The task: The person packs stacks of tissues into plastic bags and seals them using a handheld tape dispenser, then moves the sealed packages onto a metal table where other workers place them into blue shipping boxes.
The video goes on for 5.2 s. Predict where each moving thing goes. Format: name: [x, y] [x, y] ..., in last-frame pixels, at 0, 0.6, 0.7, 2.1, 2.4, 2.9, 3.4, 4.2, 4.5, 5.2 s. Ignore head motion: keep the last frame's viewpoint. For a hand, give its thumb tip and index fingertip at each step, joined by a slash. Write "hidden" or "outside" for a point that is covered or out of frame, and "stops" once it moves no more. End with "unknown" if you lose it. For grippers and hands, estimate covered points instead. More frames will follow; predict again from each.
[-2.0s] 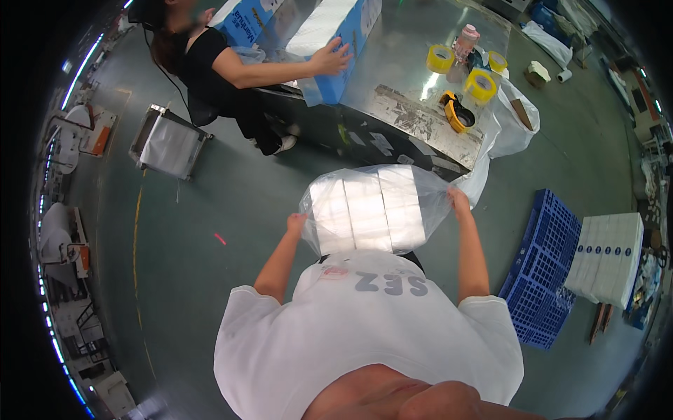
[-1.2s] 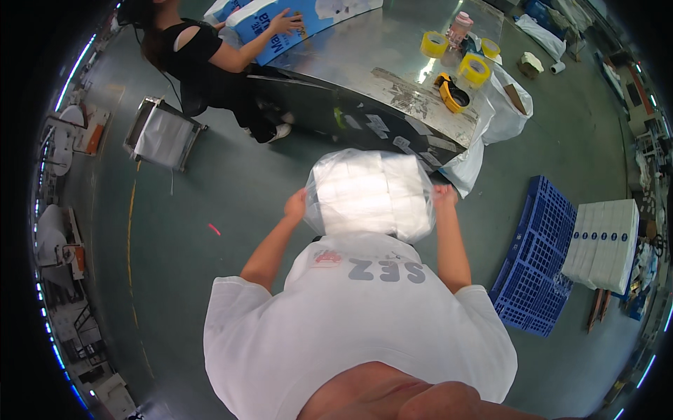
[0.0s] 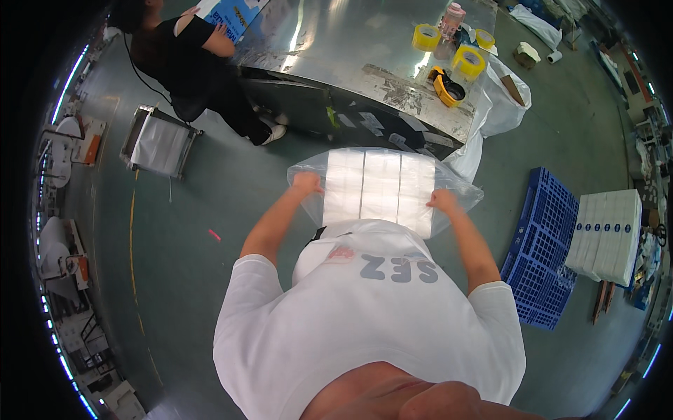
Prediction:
yellow and black tape dispenser: [447, 87] [447, 87] [447, 87] [447, 87] [447, 87] [445, 86] [419, 159] [416, 180] [424, 171] [416, 189]
left hand: [323, 194]/[316, 188] [352, 226]/[362, 217] [356, 224]/[367, 213] [365, 213]/[376, 202] [363, 214]/[374, 203] [361, 216]/[373, 203] [362, 214]/[373, 202] [368, 210]/[376, 198] [385, 232]/[400, 224] [390, 219]/[401, 208]
right hand: [427, 206]/[434, 202] [416, 191]/[422, 183] [403, 190]/[410, 184] [397, 198]/[388, 207] [483, 217]/[480, 216] [435, 99]/[445, 92] [422, 165]/[420, 167] [409, 193]/[422, 177] [425, 174]/[432, 159] [412, 207]/[421, 190]

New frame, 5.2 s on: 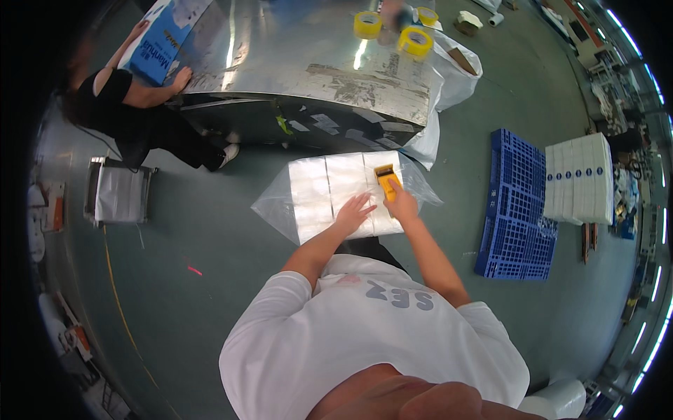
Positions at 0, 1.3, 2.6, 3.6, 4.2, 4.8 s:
yellow and black tape dispenser: [388, 183] [350, 168] [318, 169] [342, 273] [307, 182] [352, 152]
left hand: [368, 217]/[377, 204] [334, 220]/[342, 206] [315, 214]/[311, 194] [305, 227]/[302, 209] [271, 202]/[267, 195] [348, 200]/[336, 186]
right hand: [388, 201]/[393, 183] [346, 181]/[354, 166] [316, 182]/[324, 164] [341, 271]/[349, 270] [318, 194]/[309, 191] [363, 172]/[366, 158]

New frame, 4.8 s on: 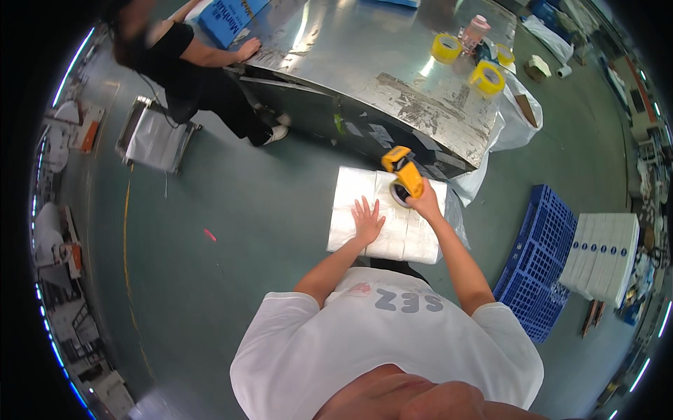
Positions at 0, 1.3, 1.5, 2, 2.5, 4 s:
yellow and black tape dispenser: [404, 175] [393, 195] [400, 202] [401, 201] [403, 202] [445, 234]
left hand: [384, 217]/[376, 200] [335, 187]/[335, 188] [345, 191]/[337, 192] [409, 228]/[411, 226] [461, 248]/[468, 235] [420, 213]/[423, 211]
right hand: [407, 197]/[414, 184] [422, 206]/[421, 191] [424, 216]/[424, 198] [456, 228]/[455, 229] [404, 194]/[417, 191] [449, 244]/[458, 240]

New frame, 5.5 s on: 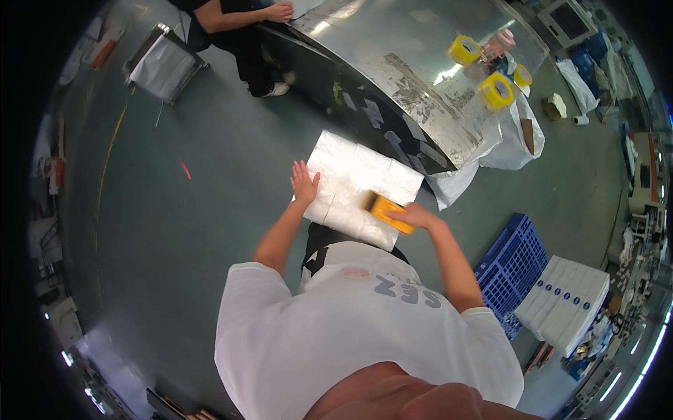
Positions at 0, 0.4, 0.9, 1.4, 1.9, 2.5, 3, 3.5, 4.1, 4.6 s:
yellow and black tape dispenser: [389, 213] [412, 228] [415, 228] [334, 216] [356, 221] [404, 240] [460, 136] [456, 106] stops
left hand: [318, 174]/[299, 162] [375, 226]/[382, 210] [393, 208]/[400, 196] [305, 189]/[309, 190] [306, 187]/[287, 186] [364, 227]/[372, 207] [363, 230]/[372, 208] [353, 230]/[345, 206] [344, 225]/[341, 203] [298, 235]/[298, 229]
right hand: [390, 216]/[401, 222] [408, 227]/[418, 233] [416, 246]/[429, 244] [342, 218]/[360, 228] [362, 222]/[376, 234] [404, 240]/[414, 244] [453, 151]/[465, 157] [372, 210]/[369, 187] [389, 189]/[403, 175] [391, 186]/[403, 191]

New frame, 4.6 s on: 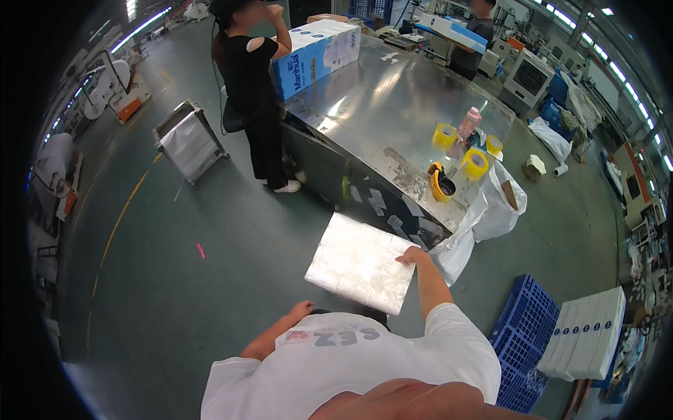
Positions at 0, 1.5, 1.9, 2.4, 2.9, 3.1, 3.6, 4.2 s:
white tissue packs in a clear plastic bag: [363, 262] [433, 326] [440, 320] [455, 314] [478, 303] hidden hidden hidden
left hand: [313, 308]/[313, 304] [311, 309]/[311, 309] [316, 301]/[315, 300] [339, 255]/[335, 260] [350, 180]/[346, 180] [358, 181]/[355, 180] [350, 193]/[345, 195] [336, 196]/[337, 200]
right hand: [395, 260]/[407, 264] [429, 349]/[420, 350] [429, 348]/[420, 352] [450, 326]/[444, 331] [464, 227]/[454, 233] [464, 221]/[457, 229] [467, 228]/[462, 233] [468, 222]/[462, 228]

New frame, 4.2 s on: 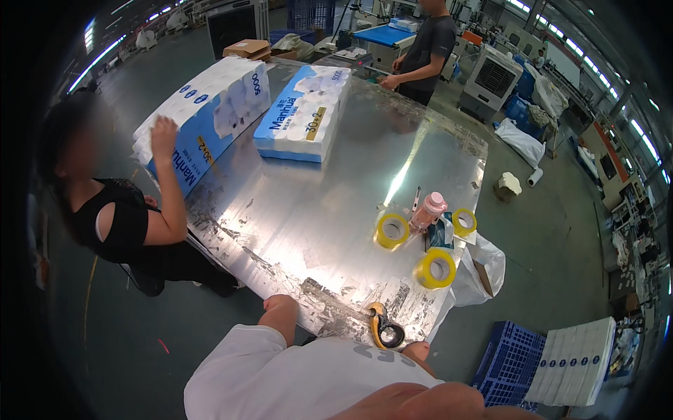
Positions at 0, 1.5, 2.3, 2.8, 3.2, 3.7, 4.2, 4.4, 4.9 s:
left hand: [268, 311]/[270, 318] [280, 319]/[275, 318] [282, 316]/[277, 316] [282, 317]/[277, 318] [279, 319]/[274, 319] [280, 319]/[275, 319] [282, 315]/[277, 315] stops

